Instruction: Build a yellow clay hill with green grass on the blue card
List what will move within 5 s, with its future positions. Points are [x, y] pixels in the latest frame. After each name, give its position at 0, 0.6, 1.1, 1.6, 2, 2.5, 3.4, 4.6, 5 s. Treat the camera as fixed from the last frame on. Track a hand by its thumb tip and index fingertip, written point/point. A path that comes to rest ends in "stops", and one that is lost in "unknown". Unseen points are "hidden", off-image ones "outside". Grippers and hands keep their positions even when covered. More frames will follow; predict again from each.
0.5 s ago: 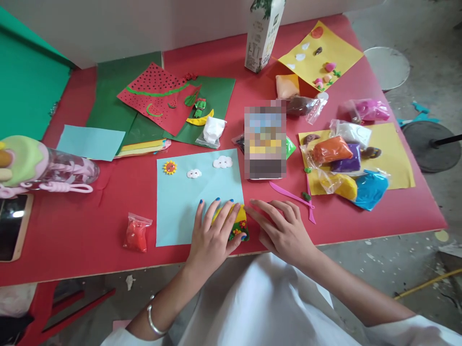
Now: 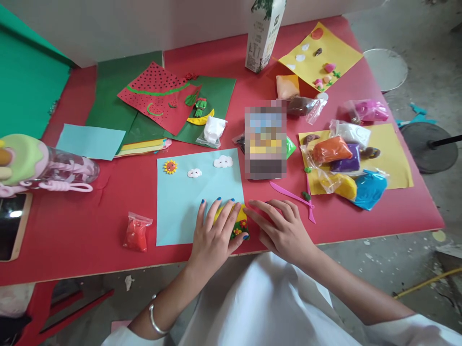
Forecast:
light blue card with clay sun, clouds and hill: [201, 196] [202, 197] [208, 210] [212, 206] stops
pink plastic clay knife: [291, 195] [286, 193] [276, 200] [264, 204] [261, 204] [260, 206] [259, 211] [264, 229] [264, 228]
left hand: [244, 229]/[240, 205] [248, 230]/[242, 200] [257, 251]/[248, 218] [235, 221]/[240, 206] [237, 221]/[242, 206] [238, 223]/[247, 208] stops
right hand: [261, 223]/[246, 212] [293, 198]/[285, 188] [280, 199]/[280, 203] [264, 199]/[270, 209] [257, 197]/[267, 209] [257, 200]/[267, 212] [255, 206]/[266, 219] [267, 232]/[261, 233] [266, 228]/[262, 233]

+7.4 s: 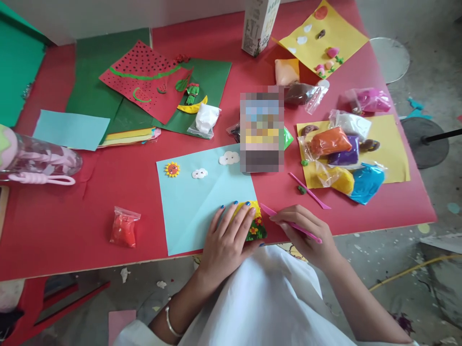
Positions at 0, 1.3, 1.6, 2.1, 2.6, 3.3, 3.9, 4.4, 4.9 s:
pink plastic clay knife: [291, 224] [285, 230] [284, 233] [288, 228] [299, 229] [285, 194] stops
left hand: [260, 237]/[254, 210] [260, 237]/[256, 211] [260, 238]/[257, 211] [261, 238]/[257, 210] [262, 236]/[259, 210] [264, 238]/[257, 214] [252, 236]/[250, 212] [243, 231]/[245, 211] [236, 238]/[241, 215]
right hand: [284, 222]/[275, 222] [278, 225]/[272, 232] [275, 226]/[269, 233] [281, 222]/[271, 227] [288, 223]/[276, 225] [271, 216]/[261, 205] [268, 209]/[262, 212] [261, 221]/[255, 221] [262, 223]/[256, 224]

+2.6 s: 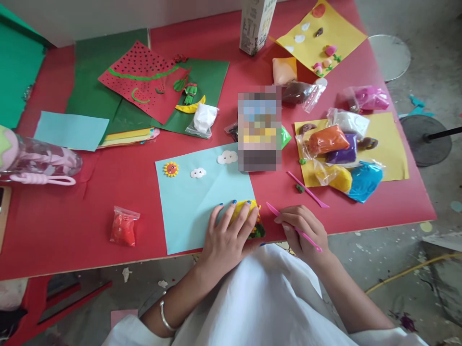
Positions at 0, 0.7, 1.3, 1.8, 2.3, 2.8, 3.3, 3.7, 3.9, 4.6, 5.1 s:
light blue card with clay sun, clouds and hill: [208, 197] [207, 198] [203, 193] [203, 192] [203, 193] [202, 193] [202, 193] [201, 195] stops
pink plastic clay knife: [294, 227] [280, 193] stops
left hand: [260, 235]/[257, 209] [262, 237]/[255, 213] [250, 235]/[248, 211] [241, 229]/[243, 210] [234, 237]/[239, 214] [236, 244]/[237, 215] [223, 242]/[229, 217] [218, 244]/[225, 216] [210, 239]/[221, 218] [212, 233]/[225, 217] [206, 238]/[220, 222]
right hand: [285, 221]/[273, 224] [268, 215]/[259, 204] [266, 208]/[259, 211] [259, 220]/[253, 220] [260, 222]/[254, 223] [259, 217]/[251, 220] [257, 218]/[250, 222] [255, 218]/[248, 220] [227, 220]/[222, 221] [273, 181]/[266, 173] [266, 186]/[255, 176]

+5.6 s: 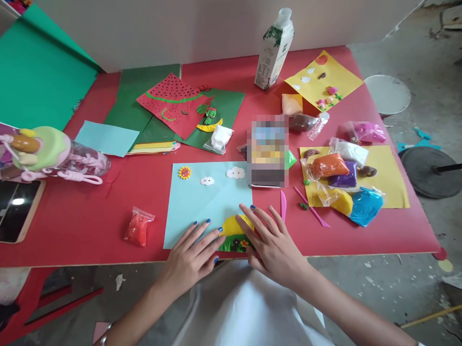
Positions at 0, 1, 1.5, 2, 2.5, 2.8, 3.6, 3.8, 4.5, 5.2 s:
left hand: [209, 249]/[225, 237] [219, 237]/[239, 215] [235, 203]/[255, 196] [238, 205]/[258, 196] stops
right hand: [246, 244]/[237, 219] [243, 235]/[237, 214] [260, 226]/[255, 204] [250, 230]/[243, 211] [243, 239]/[235, 220] [257, 227]/[246, 210] [254, 227]/[247, 212] [252, 229]/[245, 214] [254, 233]/[240, 216] [260, 224]/[248, 206]

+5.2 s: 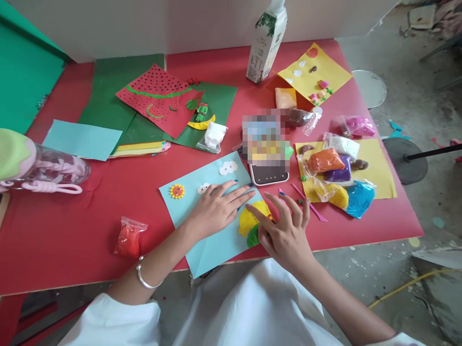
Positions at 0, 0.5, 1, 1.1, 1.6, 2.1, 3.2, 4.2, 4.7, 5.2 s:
right hand: [261, 224]/[248, 207] [263, 224]/[250, 205] [264, 222]/[253, 203] [263, 223]/[252, 204] [262, 223]/[252, 206] [262, 223]/[252, 208] [262, 226]/[253, 207] [273, 220]/[265, 202] [273, 220]/[265, 203] [265, 229]/[258, 208]

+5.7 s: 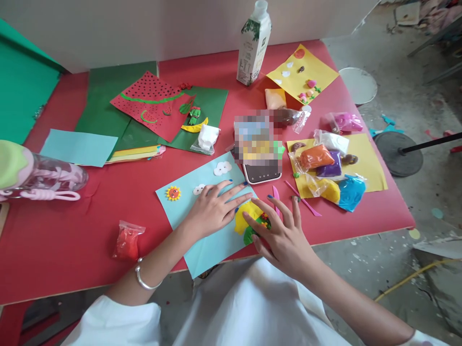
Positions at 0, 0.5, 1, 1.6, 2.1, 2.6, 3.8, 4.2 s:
right hand: [253, 233]/[244, 217] [246, 247]/[236, 229] [250, 240]/[240, 224] [251, 246]/[236, 230] [251, 252]/[235, 236] [246, 237]/[236, 216] [246, 239]/[235, 220] [243, 246]/[232, 228]

